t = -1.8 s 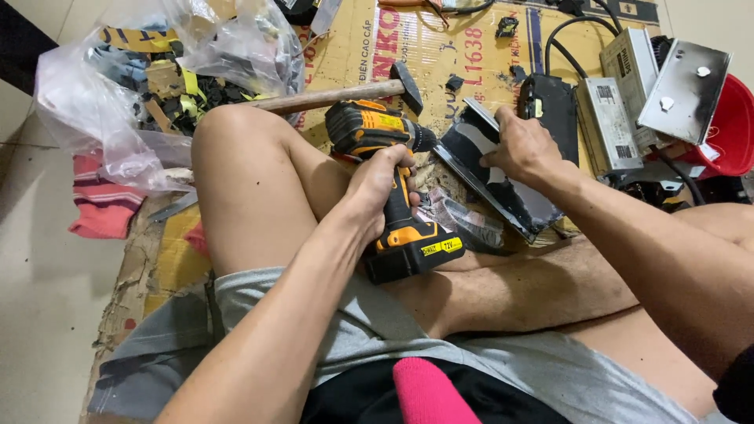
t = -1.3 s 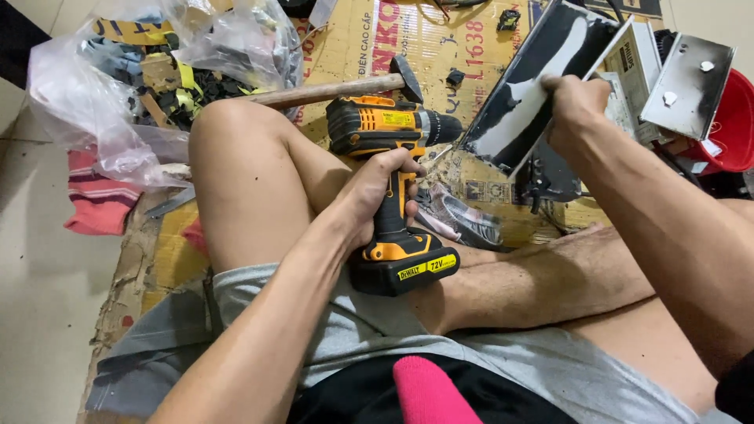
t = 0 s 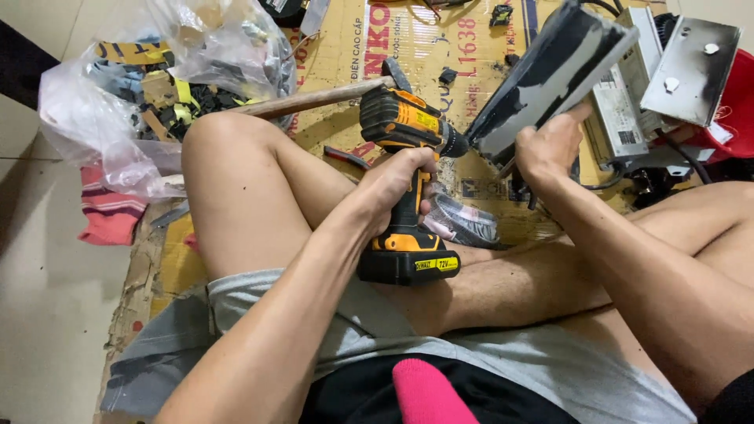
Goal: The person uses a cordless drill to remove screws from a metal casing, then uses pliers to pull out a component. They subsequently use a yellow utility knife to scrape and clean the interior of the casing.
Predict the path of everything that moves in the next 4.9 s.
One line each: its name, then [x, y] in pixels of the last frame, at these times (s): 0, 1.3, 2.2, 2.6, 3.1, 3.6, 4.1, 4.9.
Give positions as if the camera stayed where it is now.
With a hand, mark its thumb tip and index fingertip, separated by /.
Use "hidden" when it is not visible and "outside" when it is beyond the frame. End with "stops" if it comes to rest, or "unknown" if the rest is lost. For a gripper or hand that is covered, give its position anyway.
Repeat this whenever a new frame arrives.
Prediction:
orange and black cordless drill: [408, 179] [432, 154] [431, 154] [436, 153] [432, 153] [431, 153] [432, 156] [389, 183]
open metal channel casing: [551, 85] [551, 100] [552, 99] [553, 100] [552, 100] [551, 98] [550, 101] [539, 91]
left hand: [437, 169]/[433, 174] [463, 145]/[456, 151] [460, 146]/[456, 151] [465, 149]/[458, 153] [461, 150]/[455, 155] [459, 148]/[453, 153] [460, 153]/[454, 157] [409, 164]/[412, 170]
right hand: [526, 130]/[546, 128] [537, 135]/[576, 121] [540, 136]/[576, 118] [537, 135]/[574, 118] [537, 134]/[574, 120] [537, 133]/[577, 120] [532, 136]/[578, 121] [463, 141]/[487, 136]

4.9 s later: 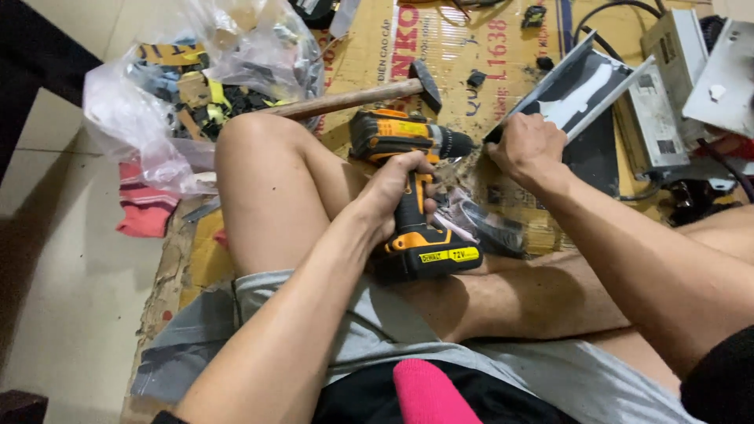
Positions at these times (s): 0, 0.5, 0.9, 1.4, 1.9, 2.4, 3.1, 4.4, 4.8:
orange and black cordless drill: [411, 188] [411, 185] [413, 186] [411, 186] [435, 191] [454, 192] [469, 183] [474, 187] [493, 192]
open metal channel casing: [571, 97] [571, 96] [570, 99] [562, 103] [563, 112] [616, 93] [636, 103] [641, 100] [662, 108]
left hand: [433, 170]/[435, 176] [431, 169]/[431, 173] [434, 170]/[432, 172] [427, 166]/[426, 172] [466, 182]/[460, 185] [499, 179]/[487, 192] [515, 171]/[499, 186] [517, 171]/[498, 187] [543, 184]/[521, 202]
right hand: [488, 147]/[513, 142] [500, 145]/[506, 148] [495, 126]/[509, 128] [527, 81]/[561, 74] [556, 135]/[562, 141] [567, 122]/[580, 131] [574, 135]/[591, 143] [567, 141]/[596, 137] [584, 137]/[597, 144]

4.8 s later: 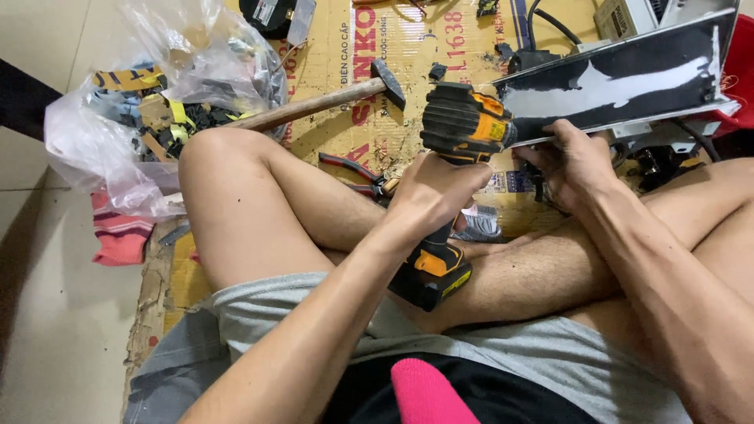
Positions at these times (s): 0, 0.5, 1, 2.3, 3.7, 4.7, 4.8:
orange and black cordless drill: [450, 183] [454, 185] [454, 185] [427, 178] [411, 178] stops
open metal channel casing: [610, 82] [615, 86] [618, 83] [625, 85] [500, 103] stops
wooden-handled hammer: [316, 104] [316, 104] [316, 104] [316, 104] [316, 104] [287, 69] [282, 65]
left hand: [494, 169]/[479, 189] [497, 175]/[482, 192] [495, 172]/[482, 189] [436, 176]/[413, 183] [340, 128]/[346, 136] [335, 107]/[336, 117] [354, 99]/[354, 104]
right hand: [541, 119]/[557, 124] [546, 125]/[553, 130] [546, 124]/[549, 129] [554, 122]/[574, 124] [518, 76]/[556, 47] [368, 90]/[372, 90] [369, 89]/[371, 92]

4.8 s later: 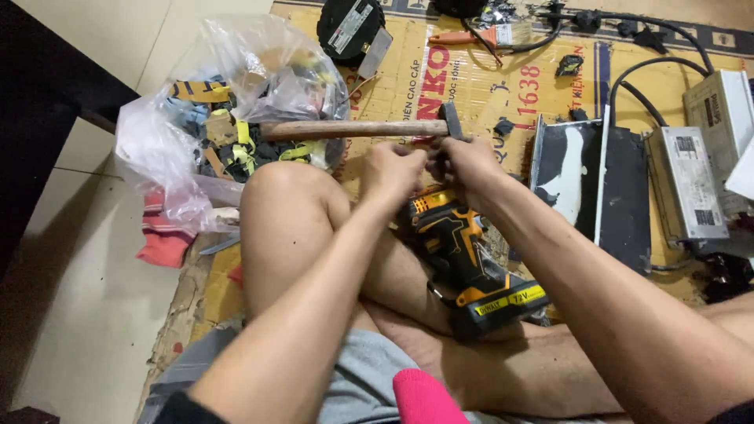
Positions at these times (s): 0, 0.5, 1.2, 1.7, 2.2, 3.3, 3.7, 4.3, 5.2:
orange and black cordless drill: [465, 257] [465, 257] [474, 252] [432, 178] [401, 106] [395, 115] stops
open metal channel casing: [568, 177] [568, 177] [568, 177] [578, 193] [514, 184] [524, 213] [523, 211] [523, 207] [521, 200]
wooden-handled hammer: [359, 128] [350, 150] stops
short screwdriver with tan handle: hidden hidden hidden hidden [449, 238] [489, 287] [490, 282] [494, 283] hidden
black rectangular module with cables: [624, 194] [624, 194] [624, 194] [624, 194] [617, 192] [642, 203] stops
left hand: [420, 162]/[418, 163] [591, 220]/[576, 219] [501, 265]/[452, 253] [455, 199]/[407, 175] [439, 118]/[435, 116] [512, 314]/[501, 305] [505, 312]/[511, 300] [512, 306]/[502, 303] [534, 273]/[529, 266]
right hand: [436, 150]/[437, 152] [576, 198]/[568, 203] [648, 205]/[664, 202] [620, 221]/[624, 220] [549, 229]/[598, 186] [528, 264]/[538, 251] [530, 260]/[535, 242] [536, 240]/[539, 237] [535, 238]/[534, 238]

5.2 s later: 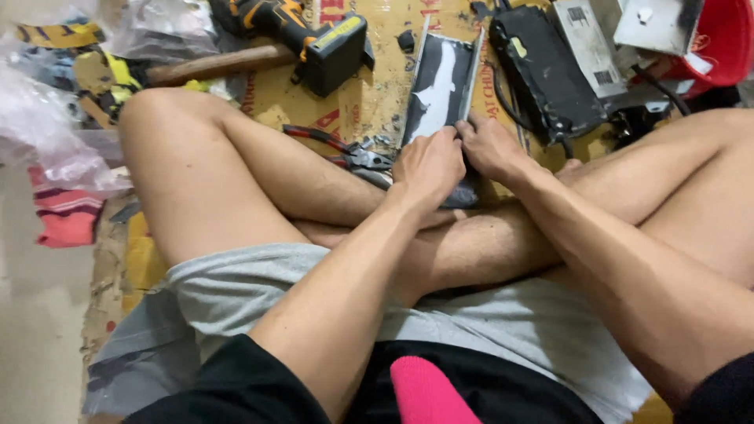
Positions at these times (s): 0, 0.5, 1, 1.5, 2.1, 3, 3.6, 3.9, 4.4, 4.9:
open metal channel casing: [441, 94] [444, 94] [448, 86] [450, 78] [449, 79] [445, 88] [458, 76] [467, 75] [462, 78] [451, 79]
short screwdriver with tan handle: hidden hidden hidden hidden hidden [414, 144] [423, 138] [444, 153] [447, 156] [390, 103]
left hand: [457, 147]/[455, 148] [465, 139]/[465, 140] [470, 89]/[468, 94] [485, 60]/[482, 64] [462, 119]/[463, 124] [442, 147]/[444, 148] [426, 141]/[423, 132] [448, 147]/[443, 151] [445, 167]/[442, 177] [389, 114]/[394, 102]
right hand: [458, 125]/[460, 131] [460, 129]/[459, 136] [462, 129]/[466, 138] [469, 136]/[466, 141] [463, 119]/[460, 130] [460, 116]/[464, 121] [498, 95]/[495, 55] [506, 101]/[503, 72] [496, 97]/[507, 42] [499, 103]/[495, 47]

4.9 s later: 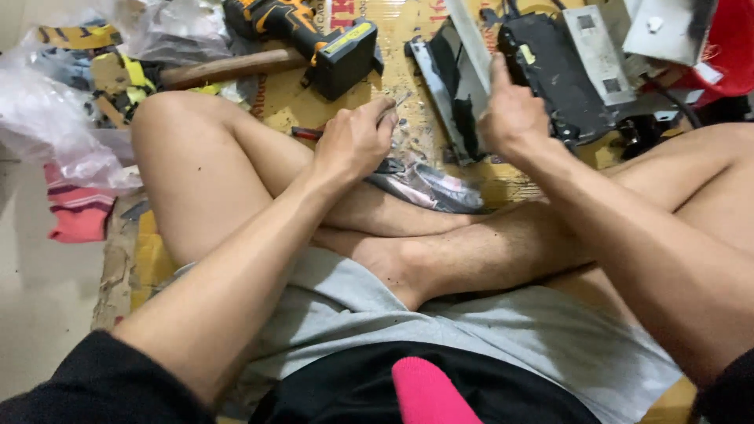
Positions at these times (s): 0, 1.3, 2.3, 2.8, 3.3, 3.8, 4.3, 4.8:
open metal channel casing: [455, 82] [486, 77] [472, 79] [481, 78] [480, 101] [476, 103] stops
red and black pliers: [309, 135] [347, 151] [289, 143] [313, 128] stops
short screwdriver with tan handle: [394, 106] [368, 100] stops
yellow utility knife: [134, 211] hidden hidden hidden [345, 135] [423, 141] [432, 108] [400, 120]
left hand: [392, 117]/[397, 105] [386, 176]/[376, 138] [367, 154]/[347, 151] [273, 88]/[267, 103] [360, 181]/[340, 136] [413, 163]/[403, 143] [400, 106]/[405, 120] [414, 114]/[408, 133]
right hand: [503, 107]/[499, 50] [494, 115]/[517, 86] [483, 97]/[498, 76] [501, 101]/[515, 76] [514, 126]/[523, 106] [509, 128]/[520, 113] [526, 130]/[524, 111] [527, 124]/[522, 115]

